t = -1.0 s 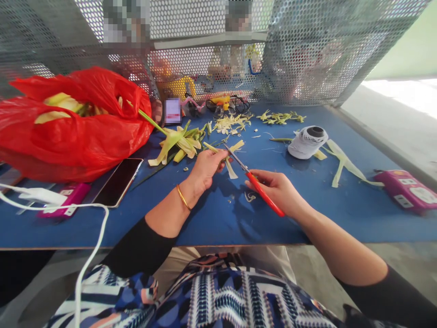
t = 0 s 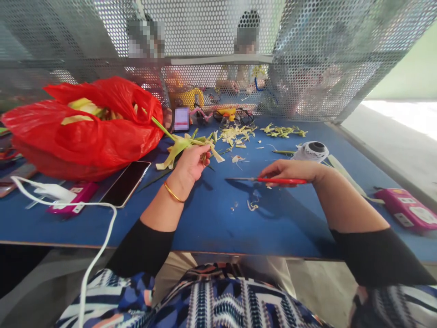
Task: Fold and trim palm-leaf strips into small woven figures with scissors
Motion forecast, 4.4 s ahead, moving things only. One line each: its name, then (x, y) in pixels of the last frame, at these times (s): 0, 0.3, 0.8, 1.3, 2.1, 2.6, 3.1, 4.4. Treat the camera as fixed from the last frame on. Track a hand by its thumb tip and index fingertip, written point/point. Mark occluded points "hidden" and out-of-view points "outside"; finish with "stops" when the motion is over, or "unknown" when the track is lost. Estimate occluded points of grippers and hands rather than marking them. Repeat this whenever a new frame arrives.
red and yellow handled scissors: (268, 180) (277, 168) (275, 171) (262, 156) (265, 174) (263, 175) (264, 174) (261, 177)
small woven leaf figure: (208, 150) (209, 150) (216, 154) (222, 153) (231, 164) (231, 163) (231, 162) (225, 151)
left hand: (210, 146)/(209, 145) (212, 147)/(210, 147) (216, 152)/(217, 151) (224, 152)/(221, 150) (232, 160)/(233, 162) (231, 160)/(232, 163) (232, 157)/(232, 160) (222, 149)/(221, 148)
right hand: (260, 185)/(254, 184) (273, 178)/(265, 172) (267, 176)/(263, 172) (249, 159)/(250, 156) (252, 179)/(248, 178) (251, 179)/(248, 180) (251, 177)/(251, 178) (248, 182)/(248, 172)

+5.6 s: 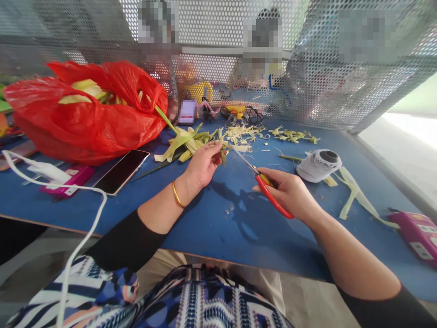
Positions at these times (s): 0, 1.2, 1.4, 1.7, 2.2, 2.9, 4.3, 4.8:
red and yellow handled scissors: (263, 182) (260, 192) stops
small woven leaf figure: (223, 149) (243, 165) (236, 162) (235, 164) (240, 163) (241, 167) hidden hidden
left hand: (226, 143)/(220, 145) (249, 167)/(238, 159) (250, 169)/(237, 161) (250, 172)/(240, 174) (252, 168)/(241, 175) (254, 167)/(236, 177) unknown
right hand: (249, 186)/(250, 177) (247, 164)/(246, 165) (235, 158)/(239, 164) (234, 160)/(239, 168) (238, 160)/(244, 167) (239, 163)/(243, 168) (246, 159)/(247, 158) (240, 161)/(244, 160)

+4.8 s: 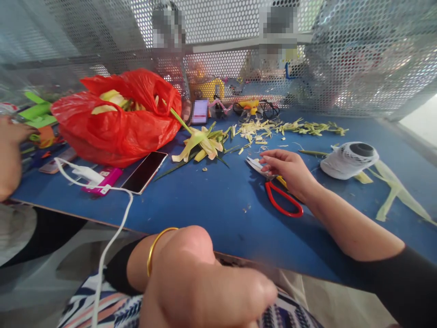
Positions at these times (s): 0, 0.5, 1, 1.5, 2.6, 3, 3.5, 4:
broad pale leaf with green tip: (188, 148) (188, 148) (191, 144) (256, 146) (243, 148) (244, 152) (250, 149) (261, 160)
right hand: (256, 159)/(260, 158) (255, 161)/(259, 160) (259, 164)/(257, 163) (261, 147)/(260, 160) (256, 161)/(259, 166) (257, 158)/(266, 170) (266, 153)/(278, 165) (267, 156)/(271, 162)

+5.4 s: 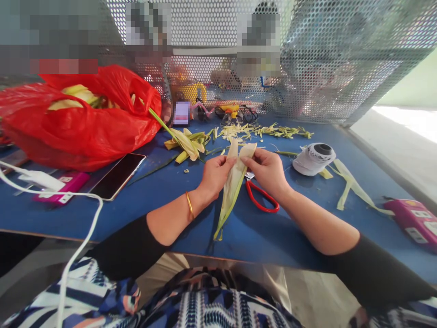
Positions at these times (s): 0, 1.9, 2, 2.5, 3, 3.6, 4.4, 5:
broad pale leaf with green tip: (233, 187) hidden (257, 188) (234, 197) (237, 194) (239, 201) (235, 203) (228, 203)
narrow pale leaf strip: hidden (216, 170) (212, 173) (213, 155) stops
left hand: (237, 158)/(238, 165) (218, 150)/(216, 158) (218, 151)/(216, 156) (241, 159)/(241, 163) (233, 154)/(233, 157) (243, 164)/(244, 168) (241, 165)/(242, 170) (239, 162)/(242, 168)

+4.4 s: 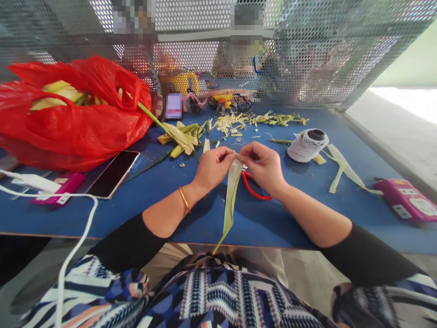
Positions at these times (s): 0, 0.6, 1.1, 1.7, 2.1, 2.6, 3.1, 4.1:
broad pale leaf with green tip: (231, 193) (224, 193) (229, 191) (230, 191) (231, 190) (235, 190) (231, 189) (238, 181)

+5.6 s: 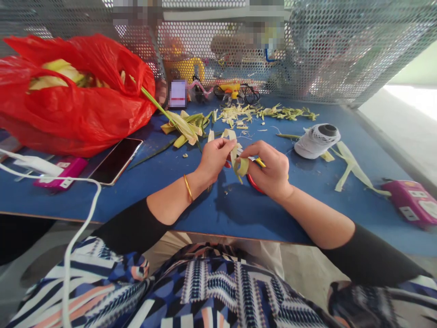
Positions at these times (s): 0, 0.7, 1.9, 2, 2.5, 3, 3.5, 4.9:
broad pale leaf with green tip: (240, 166) (295, 129) (235, 155) (235, 156) (235, 170) (237, 177) (244, 184) (245, 184)
short pale leaf strip: (232, 146) (229, 153) (262, 166) (262, 166) (262, 166) (262, 166) hidden hidden
left hand: (237, 141)/(235, 150) (232, 137)/(230, 145) (239, 155)/(235, 157) (241, 157)/(238, 158) (245, 151)/(244, 156) (245, 148)/(242, 151) (243, 149)/(243, 153) (241, 148)/(242, 153)
right hand: (242, 158)/(241, 163) (263, 140)/(268, 151) (252, 136)/(256, 141) (250, 139)/(256, 145) (244, 144)/(250, 150) (239, 150)/(248, 155) (242, 149)/(246, 150) (242, 150)/(247, 151)

